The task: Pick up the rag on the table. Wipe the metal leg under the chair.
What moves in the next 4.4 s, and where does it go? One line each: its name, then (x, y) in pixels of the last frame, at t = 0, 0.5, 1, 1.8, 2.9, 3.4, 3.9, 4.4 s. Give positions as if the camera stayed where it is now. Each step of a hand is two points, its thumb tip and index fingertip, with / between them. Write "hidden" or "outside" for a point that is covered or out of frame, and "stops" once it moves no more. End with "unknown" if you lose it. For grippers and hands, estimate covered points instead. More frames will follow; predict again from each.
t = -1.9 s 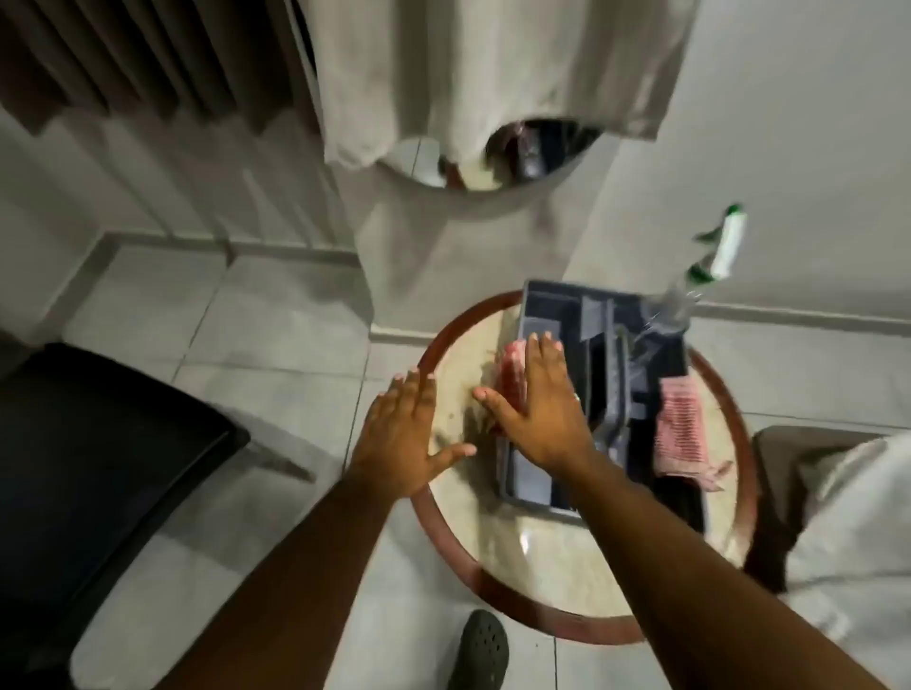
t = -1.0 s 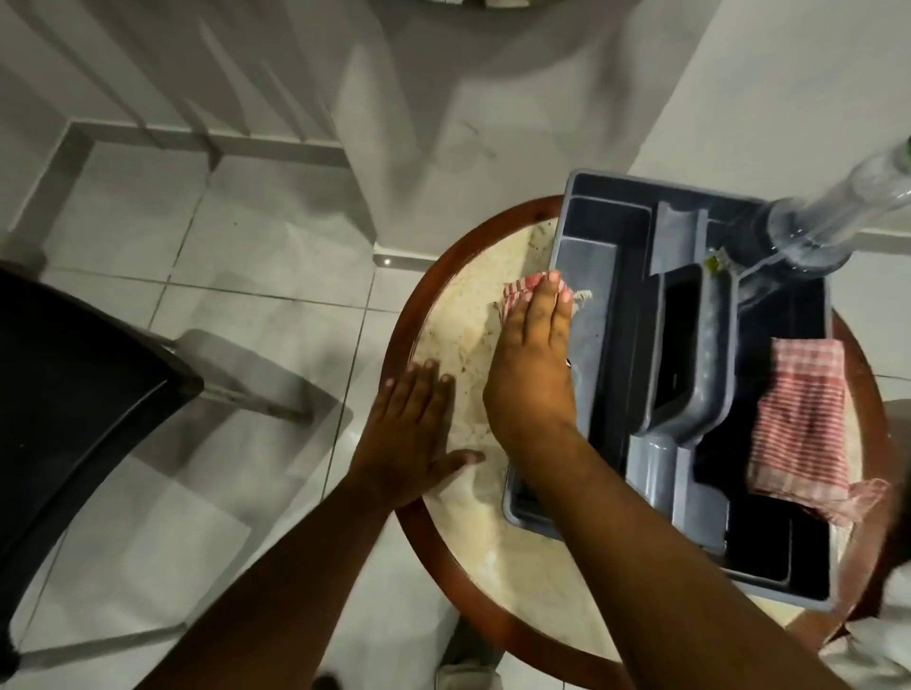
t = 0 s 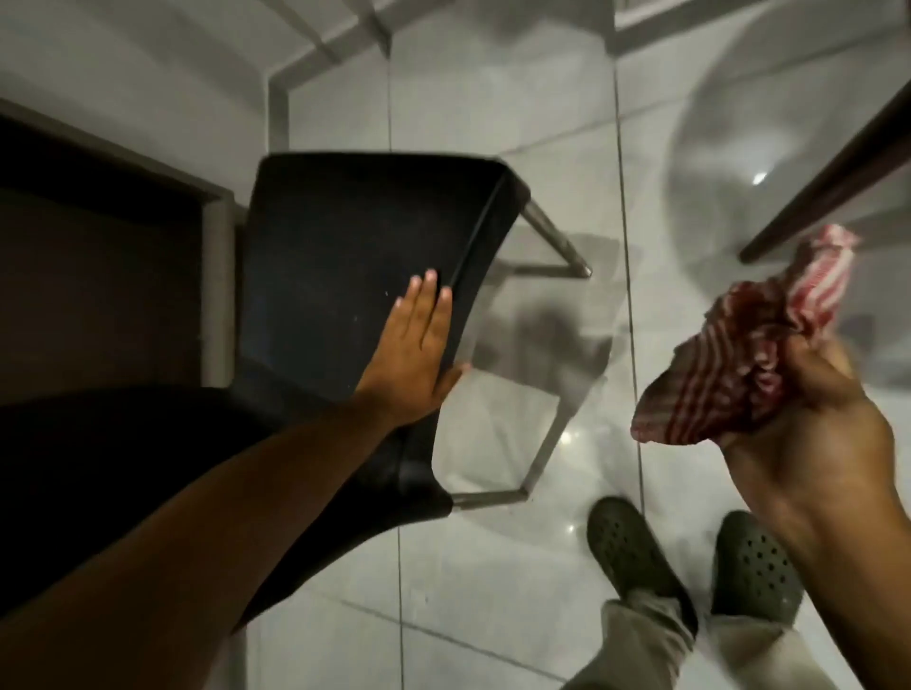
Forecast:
red and white striped rag: (683, 364) (540, 501) (471, 497) (501, 476) (502, 483) (466, 486) (507, 482) (475, 484)

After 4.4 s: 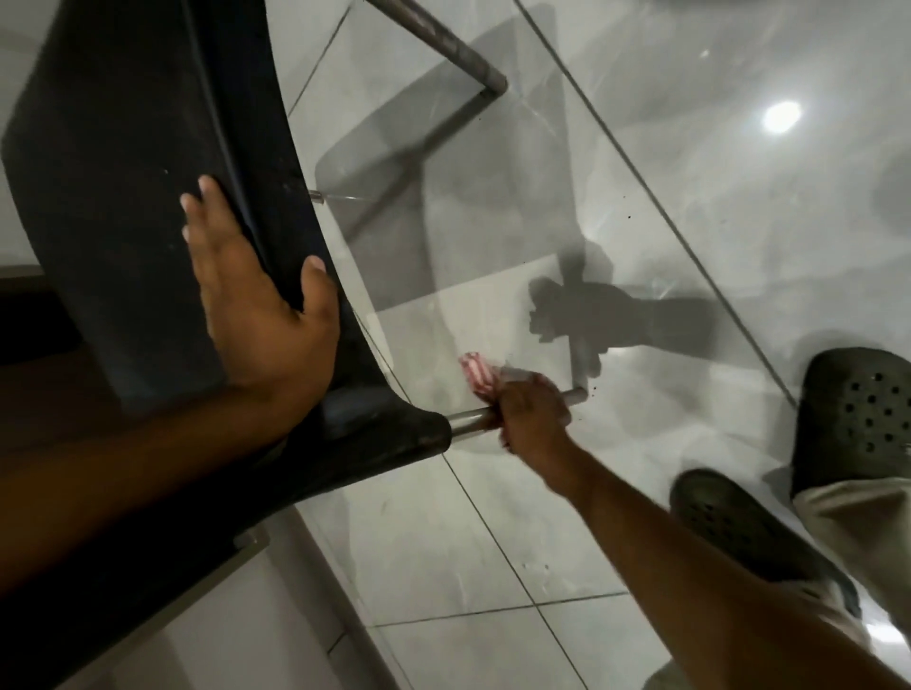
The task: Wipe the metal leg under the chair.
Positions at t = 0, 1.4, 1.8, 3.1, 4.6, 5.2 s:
red and white striped rag: (491, 384) (485, 383) (565, 383) outside (455, 30) outside
left hand: (308, 262)/(200, 194) (307, 252)/(193, 180) (314, 262)/(197, 183) outside outside outside
right hand: (505, 392)/(494, 411) (477, 401)/(466, 401) (553, 377)/(544, 359) outside outside/(444, 20) outside

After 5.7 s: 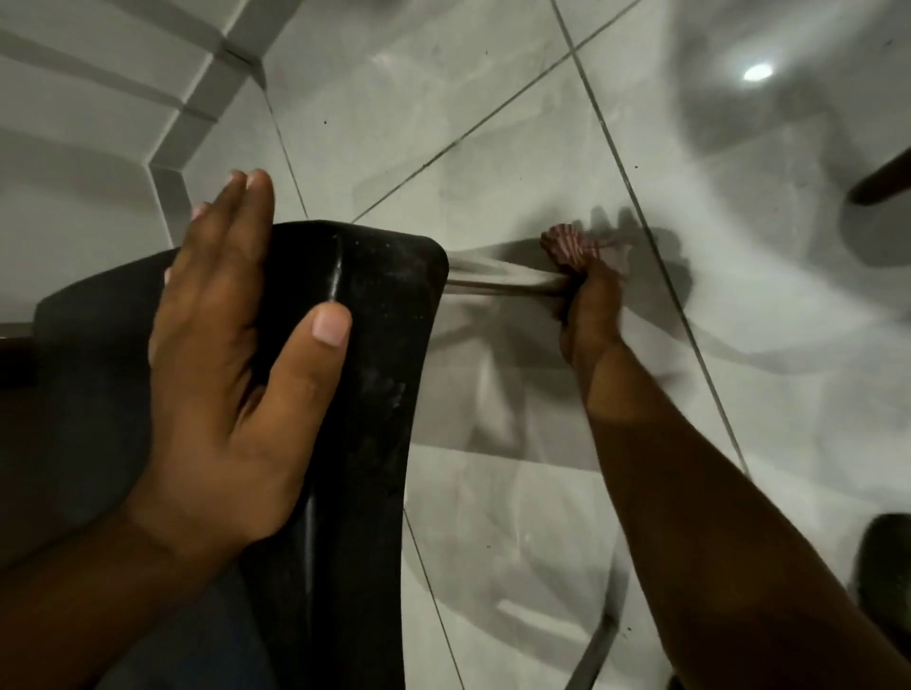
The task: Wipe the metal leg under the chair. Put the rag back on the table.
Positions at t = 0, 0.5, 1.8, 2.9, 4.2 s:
red and white striped rag: (576, 256) (511, 250) (573, 251) (576, 201) hidden
right hand: (581, 259)/(568, 249) (515, 275)/(517, 244) (577, 248)/(557, 241) (668, 149)/(561, 106) unknown

